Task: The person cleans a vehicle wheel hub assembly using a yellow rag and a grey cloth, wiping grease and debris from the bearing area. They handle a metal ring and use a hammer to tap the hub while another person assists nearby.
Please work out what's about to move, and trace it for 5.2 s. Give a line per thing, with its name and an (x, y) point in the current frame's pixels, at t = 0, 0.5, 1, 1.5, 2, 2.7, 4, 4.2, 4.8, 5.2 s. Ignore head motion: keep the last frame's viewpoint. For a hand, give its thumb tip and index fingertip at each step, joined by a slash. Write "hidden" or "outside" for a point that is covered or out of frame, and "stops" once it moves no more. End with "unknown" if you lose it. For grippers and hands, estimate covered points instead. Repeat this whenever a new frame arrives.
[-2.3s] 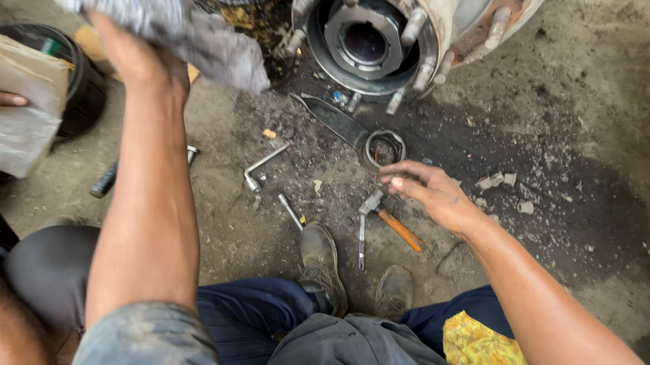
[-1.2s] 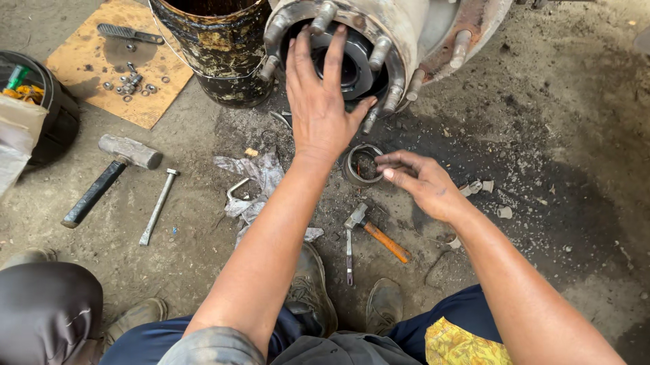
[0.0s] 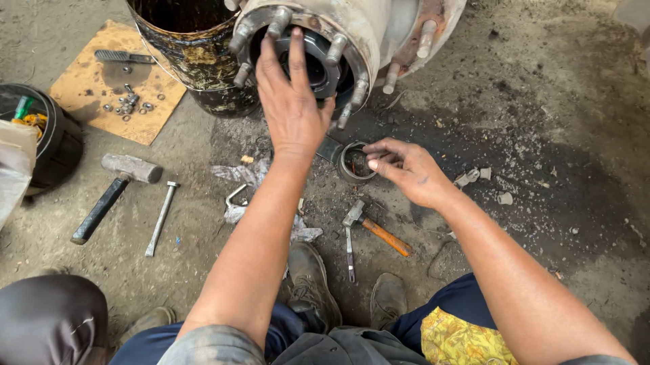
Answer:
left hand: (329, 95)/(289, 30) (316, 67)/(302, 92) (327, 96)/(295, 30) (331, 94)/(281, 29) (338, 71)/(268, 33) (307, 41)/(276, 63) (323, 98)/(274, 46) (327, 91)/(281, 34) (332, 89)/(276, 40) (177, 182)/(137, 168)
right hand: (370, 166)/(366, 152) (365, 168)/(360, 154) (367, 168)/(362, 153) (373, 168)/(369, 153) (369, 167)/(367, 153) (368, 168)/(365, 153) (370, 175)/(368, 160) (371, 175)/(369, 160) (374, 175)/(371, 160) (401, 154)/(399, 138)

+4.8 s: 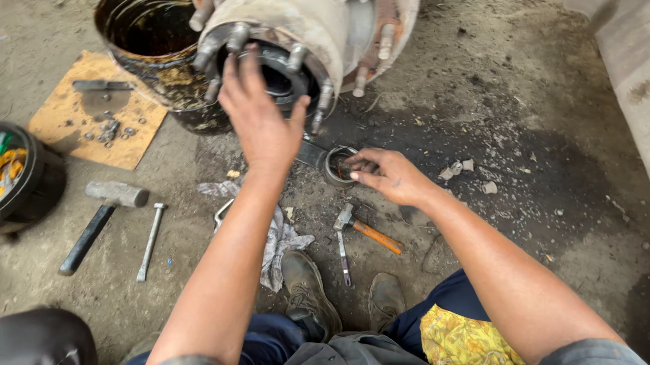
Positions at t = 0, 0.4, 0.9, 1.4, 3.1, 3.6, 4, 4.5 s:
left hand: (304, 97)/(244, 54) (160, 202)/(118, 192) (103, 220)/(70, 224) (101, 231)/(40, 224) (228, 253)/(209, 232) (258, 209)/(221, 168) (316, 105)/(265, 47) (253, 71)/(255, 94)
right hand: (354, 176)/(351, 162) (379, 153)/(376, 138) (395, 154)/(398, 140) (394, 150)/(399, 138) (504, 20)/outside (379, 202)/(376, 178) (401, 208)/(399, 193) (389, 204)/(384, 189)

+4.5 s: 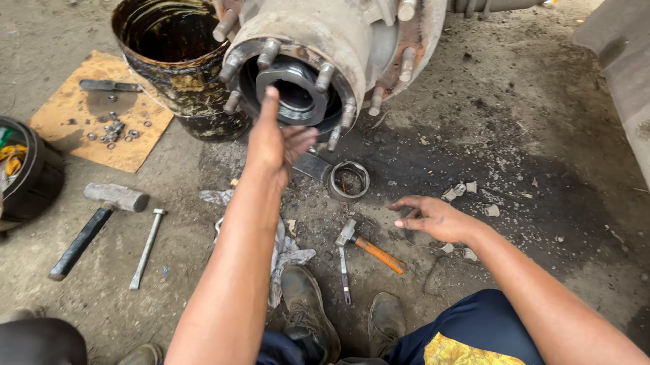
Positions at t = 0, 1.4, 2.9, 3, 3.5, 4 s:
octagonal metal hub nut ring: (291, 94) (290, 93) (294, 99) (291, 101) (247, 247) (226, 275)
left hand: (271, 87)/(269, 108) (318, 122)/(289, 59) (285, 68)/(263, 101) (273, 74)/(264, 99) (195, 223)/(270, 196) (195, 244)/(277, 214)
right hand: (396, 224)/(390, 208) (401, 221)/(397, 207) (403, 221)/(399, 207) (403, 222)/(397, 207) (436, 187)/(445, 156) (397, 227)/(390, 201)

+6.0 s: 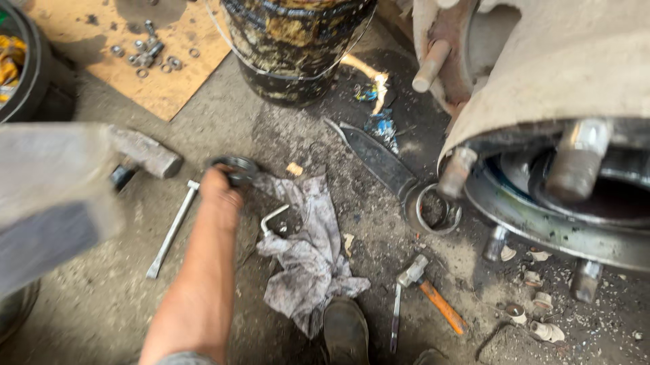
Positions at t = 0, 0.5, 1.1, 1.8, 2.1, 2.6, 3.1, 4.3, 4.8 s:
grey cloth: (307, 253) (307, 253) (307, 253) (307, 253) (307, 253) (307, 253) (320, 286) outside outside
octagonal metal hub nut ring: (234, 170) (203, 19) stops
left hand: (231, 160)/(229, 154) (171, 41)/(181, 34) (270, 189)/(280, 184) (312, 268)/(292, 248) (316, 268)/(294, 255) (301, 276)/(290, 262) (316, 304)/(315, 252) (416, 284)/(409, 261) outside/(486, 328)

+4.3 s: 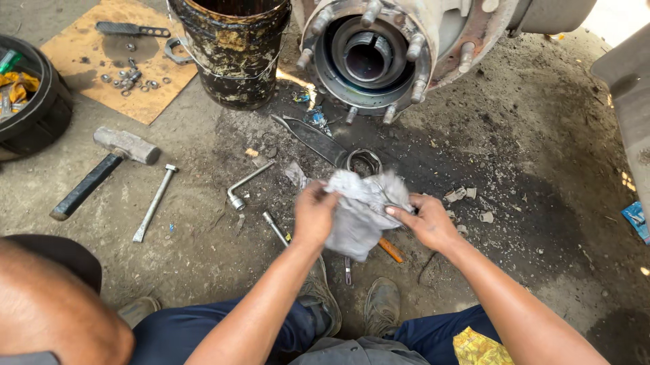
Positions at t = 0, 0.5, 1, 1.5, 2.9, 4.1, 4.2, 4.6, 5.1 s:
grey cloth: (361, 211) (358, 198) (378, 227) (372, 216) (313, 108) (328, 143) (327, 141) (321, 181) (324, 194)
left hand: (338, 192)/(333, 182) (370, 208)/(376, 195) (347, 242)/(342, 229) (359, 257)/(347, 229) (314, 209)/(311, 210) (318, 224)/(310, 219) (316, 226)/(306, 220) (321, 204)/(306, 187) (280, 206)/(280, 197)
right hand: (389, 213)/(395, 207) (390, 214)/(388, 191) (403, 207)/(408, 190) (417, 192)/(389, 193) (339, 38)/(375, 8) (363, 124)/(367, 100) (367, 116)/(369, 94) (331, 195)/(330, 145) (359, 178)/(345, 162)

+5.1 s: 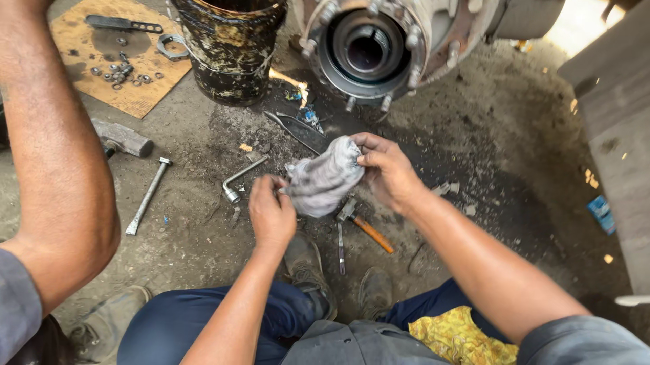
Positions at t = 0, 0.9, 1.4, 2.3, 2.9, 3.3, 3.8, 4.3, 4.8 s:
grey cloth: (325, 179) (361, 79) (382, 73) (341, 112) (317, 123) (323, 111) (314, 127) (307, 138) (305, 161)
left hand: (281, 193)/(281, 185) (314, 55)/(340, 36) (354, 48)/(365, 31) (367, 118)/(346, 80) (329, 128)/(328, 87) (341, 105)/(329, 76) (352, 88)/(347, 82) (341, 83)/(329, 78) (329, 121)/(324, 118)
right hand: (359, 162)/(345, 148) (419, 162)/(421, 134) (436, 165)/(435, 142) (411, 173)/(407, 154) (410, 184)/(404, 165) (422, 192)/(417, 176) (413, 191)/(408, 175) (421, 191)/(415, 174) (423, 191)/(415, 174)

